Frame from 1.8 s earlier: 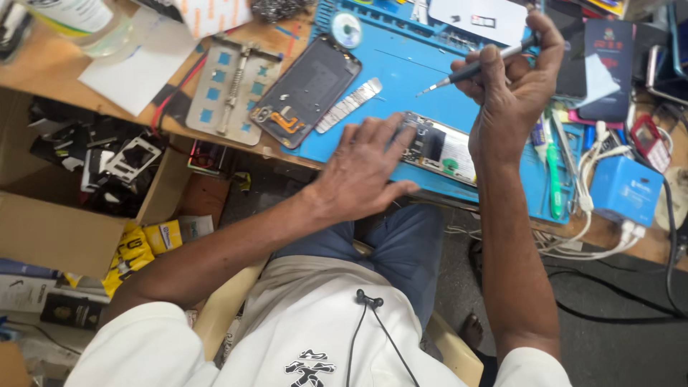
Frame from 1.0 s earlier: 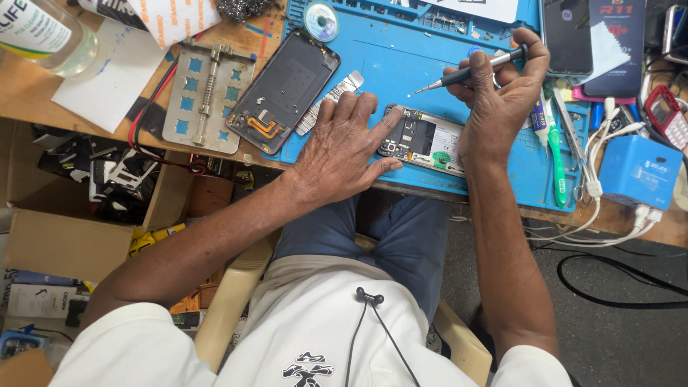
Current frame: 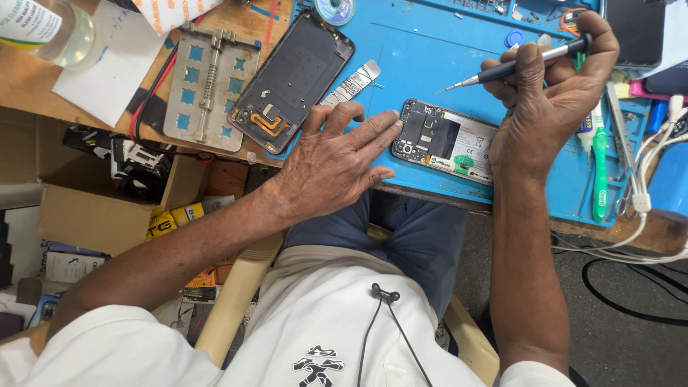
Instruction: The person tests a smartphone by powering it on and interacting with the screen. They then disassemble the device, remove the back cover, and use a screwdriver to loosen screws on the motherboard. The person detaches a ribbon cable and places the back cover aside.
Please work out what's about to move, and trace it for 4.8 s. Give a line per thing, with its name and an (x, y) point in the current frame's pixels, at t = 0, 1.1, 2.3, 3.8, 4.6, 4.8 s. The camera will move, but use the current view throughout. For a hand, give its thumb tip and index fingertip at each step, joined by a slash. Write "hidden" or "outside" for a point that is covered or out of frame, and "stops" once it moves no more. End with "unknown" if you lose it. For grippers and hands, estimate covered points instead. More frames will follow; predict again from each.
precision screwdriver: (516, 67) (494, 71) (490, 74) (439, 82) (433, 81) (434, 87)
left hand: (389, 177)/(393, 123) (392, 171)/(398, 125) (390, 172)/(398, 127) (389, 173)/(396, 138) stops
right hand: (523, 52)/(576, 29) (494, 51)/(546, 29) (482, 61)/(536, 35) (415, 88)/(447, 38) (415, 92)/(444, 27) (418, 94)/(445, 39)

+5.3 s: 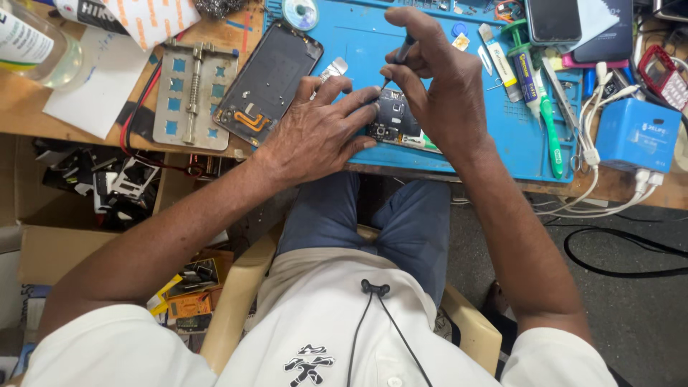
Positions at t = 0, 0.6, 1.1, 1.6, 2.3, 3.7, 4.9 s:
precision screwdriver: (400, 58) (485, 77) (309, 42) (278, 34) (483, 72) (462, 94) (424, 93)
left hand: (372, 146)/(373, 107) (390, 175)/(402, 125) (401, 181)/(393, 129) (397, 183)/(384, 133) (382, 164)/(380, 116) (386, 161)/(384, 119) (377, 150)/(376, 82)
right hand: (388, 63)/(403, 20) (466, 76)/(544, 43) (309, 49)/outside (281, 37)/outside (481, 54)/(539, 23) (457, 86)/(509, 56) (418, 99)/(438, 60)

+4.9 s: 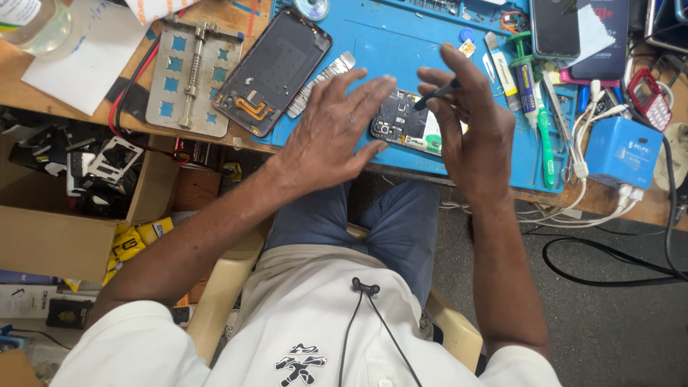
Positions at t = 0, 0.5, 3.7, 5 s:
precision screwdriver: (436, 94) (434, 88) hidden (480, 110)
opened smartphone with exposed motherboard: (419, 123) (419, 123) (446, 122) (442, 123)
left hand: (382, 148)/(388, 79) (364, 148)/(374, 123) (358, 197)/(364, 175) (362, 164)/(369, 136)
right hand: (429, 99)/(455, 61) (421, 92)/(450, 49) (436, 121)/(442, 113) (472, 106)/(552, 79)

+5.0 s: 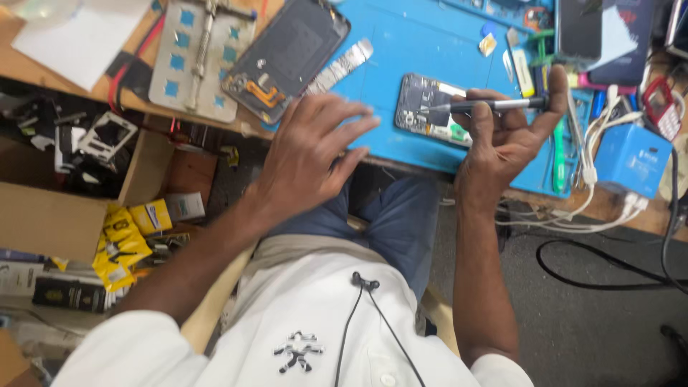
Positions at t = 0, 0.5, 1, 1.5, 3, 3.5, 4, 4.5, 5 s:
precision screwdriver: (484, 106) (476, 112) (473, 112) (473, 117) (439, 94) (434, 95) (371, 29) (344, 27) (511, 86)
left hand: (362, 154)/(371, 124) (384, 136)/(390, 111) (385, 136)/(390, 110) (385, 137)/(391, 111) (376, 125)/(410, 65) (373, 124)/(409, 70) (394, 181)/(409, 156) (385, 188)/(394, 162) (371, 122)/(394, 72)
right hand: (477, 101)/(559, 79) (458, 112)/(527, 83) (455, 114)/(523, 86) (458, 116)/(528, 89) (416, 107)/(450, 59) (420, 108)/(449, 65) (365, 42)/outside (339, 35)/outside (499, 76)/(572, 50)

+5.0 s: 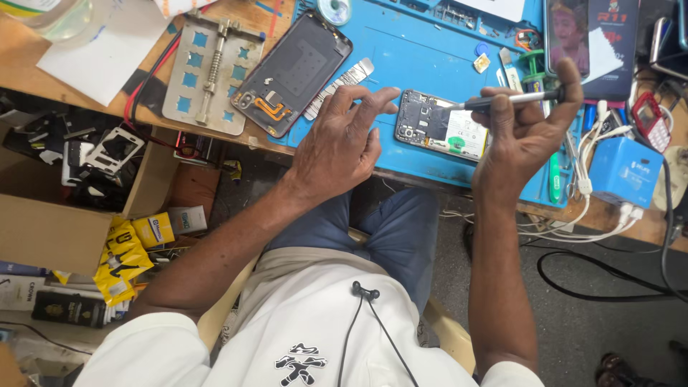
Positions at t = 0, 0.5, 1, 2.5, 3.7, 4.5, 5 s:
precision screwdriver: (505, 100) (478, 104) (474, 106) (494, 107) (497, 108) (499, 125) (526, 93)
dark phone back cover with orange ribbon cable: (291, 73) (291, 73) (291, 73) (291, 73) (333, 69) (352, 78) (311, 133)
left hand: (373, 134)/(395, 87) (377, 136)/(400, 86) (375, 137)/(399, 89) (294, 131)/(235, 60) (309, 127)/(290, 75) (342, 99)/(339, 89) (423, 58)/(432, 68)
right hand: (494, 91)/(561, 66) (464, 102)/(518, 77) (461, 104)/(515, 79) (492, 117)/(529, 100) (487, 119)/(551, 92) (486, 118)/(550, 101) (517, 76)/(572, 58)

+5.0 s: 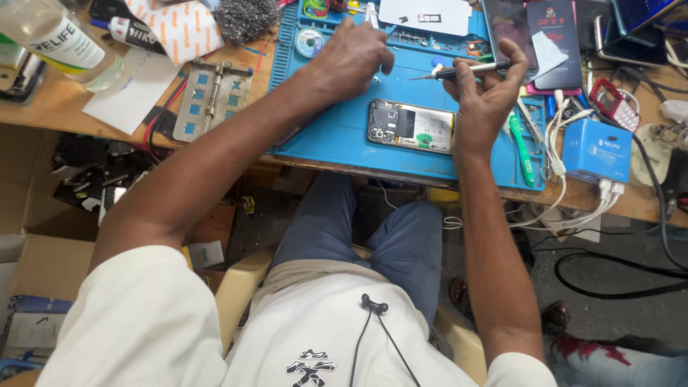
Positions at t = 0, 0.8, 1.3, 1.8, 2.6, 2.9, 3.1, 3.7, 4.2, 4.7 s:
precision screwdriver: (464, 71) (436, 82) (436, 82) (436, 82) (436, 82) (436, 82) (436, 82) (436, 82) (436, 82) hidden
dark phone back cover with orange ribbon cable: (292, 133) (329, 87) (386, 61) (403, 58) (400, 56) (400, 61) (400, 63) (404, 65) (406, 61) (409, 59)
left hand: (378, 59)/(387, 66) (301, 134)/(282, 70) (345, 100)/(348, 40) (359, 85)/(373, 28) (357, 85)/(370, 27) (356, 88)/(372, 40) (357, 91)/(377, 53) (370, 99)/(377, 89) (372, 95)/(383, 94) (372, 99)/(383, 90)
right hand: (456, 60)/(499, 38) (370, 118)/(363, 105) (385, 86)/(389, 80) (390, 92)/(390, 77) (387, 96)/(386, 86) (390, 102)/(384, 92) (399, 107)/(386, 90) (417, 114)/(395, 88) (419, 104)/(404, 78) (419, 100)/(401, 73)

